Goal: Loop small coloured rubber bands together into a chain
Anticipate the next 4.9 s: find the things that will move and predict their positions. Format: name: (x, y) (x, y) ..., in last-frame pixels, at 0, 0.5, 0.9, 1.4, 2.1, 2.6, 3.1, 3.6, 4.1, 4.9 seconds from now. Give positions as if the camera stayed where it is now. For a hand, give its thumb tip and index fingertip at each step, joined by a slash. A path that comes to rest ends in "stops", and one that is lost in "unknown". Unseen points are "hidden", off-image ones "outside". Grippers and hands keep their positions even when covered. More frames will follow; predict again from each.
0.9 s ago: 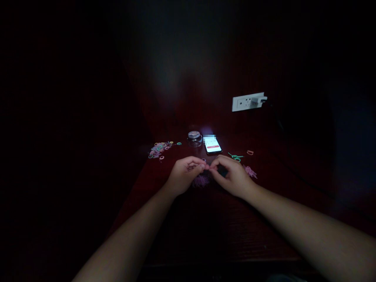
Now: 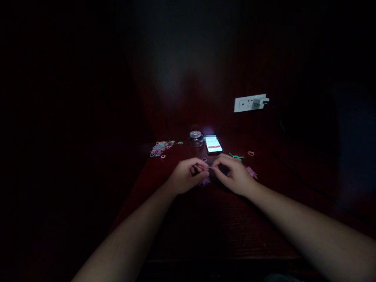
right hand: (215, 168)/(214, 171) (215, 169)/(214, 172) (210, 177)/(209, 171) (213, 171)/(212, 173) stops

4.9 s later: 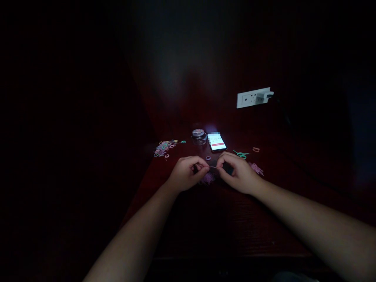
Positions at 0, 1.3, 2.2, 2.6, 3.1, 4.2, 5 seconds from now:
small pale pink rubber band: (213, 168) (216, 161) (258, 161) (258, 166) hidden hidden hidden
left hand: (208, 169)/(208, 169) (178, 163)/(167, 158) (176, 163)/(166, 158) (173, 160)/(171, 157) (171, 157)/(172, 156) stops
right hand: (220, 169)/(220, 171) (222, 164)/(222, 166) (262, 164)/(265, 164) (261, 167)/(263, 168) (248, 169)/(242, 165) (247, 174)/(246, 168) (245, 172)/(250, 169)

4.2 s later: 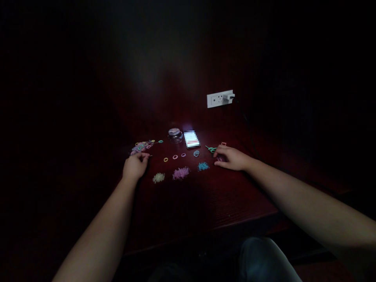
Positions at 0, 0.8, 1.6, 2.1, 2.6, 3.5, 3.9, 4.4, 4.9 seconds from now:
small pinkish-purple rubber band: (150, 155) (151, 154) (180, 158) (184, 158) (185, 159) stops
left hand: (148, 157)/(148, 156) (148, 156)/(148, 156) (178, 157)/(178, 155) (181, 160)/(181, 156) (182, 161)/(183, 157) (183, 164)/(184, 158) (183, 165)/(183, 163) (182, 163)/(182, 163) (180, 163)/(182, 162)
right hand: (216, 164)/(215, 159) (214, 163)/(218, 160) (184, 160)/(184, 159) (188, 159)/(187, 159) (189, 158)/(189, 160) (189, 160)/(188, 162) stops

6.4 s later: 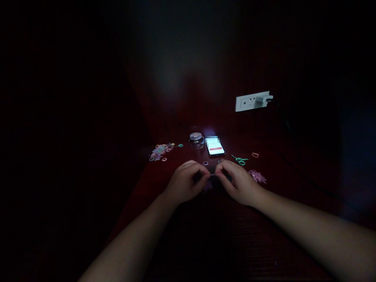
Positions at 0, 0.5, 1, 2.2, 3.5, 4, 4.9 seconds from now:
right hand: (218, 174)/(218, 177) (218, 177)/(216, 176) (216, 179)/(214, 177) (218, 178)/(217, 178) (214, 182)/(214, 178) (216, 179)/(216, 179) (218, 177)/(217, 179)

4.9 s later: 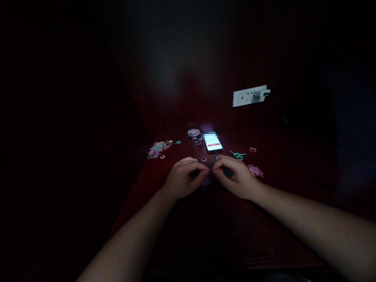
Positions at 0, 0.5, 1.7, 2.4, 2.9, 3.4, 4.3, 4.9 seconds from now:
small pinkish-purple rubber band: (211, 171) (212, 170) (212, 169) (212, 170) (212, 170) (252, 158) hidden hidden
left hand: (208, 172)/(210, 172) (207, 172)/(209, 172) (208, 173)/(210, 170) (208, 173)/(210, 171) (208, 172)/(208, 170) (179, 162)/(169, 156) (176, 160)/(168, 157) (170, 163)/(170, 159)
right hand: (216, 172)/(216, 174) (217, 171)/(217, 173) (215, 174)/(214, 170) (215, 171)/(215, 171) (218, 170)/(219, 171) (251, 160)/(256, 161) (255, 162)/(255, 163) (252, 154)/(250, 156)

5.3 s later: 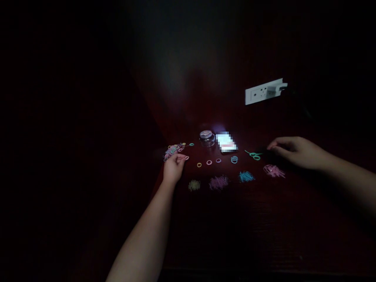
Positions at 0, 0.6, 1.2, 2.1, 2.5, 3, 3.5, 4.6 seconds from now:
small pink rubber band ring: (186, 157) (196, 159) (201, 159) (223, 169) stops
left hand: (185, 158)/(186, 158) (198, 161)/(193, 158) (202, 162)/(199, 157) (222, 170)/(217, 167) (222, 170)/(221, 169) (225, 174)/(226, 170) (224, 172)/(226, 170) (223, 172)/(222, 172)
right hand: (270, 148)/(269, 151) (269, 147)/(268, 150) (268, 148)/(264, 151) (225, 170)/(223, 173) (226, 170)/(225, 173) stops

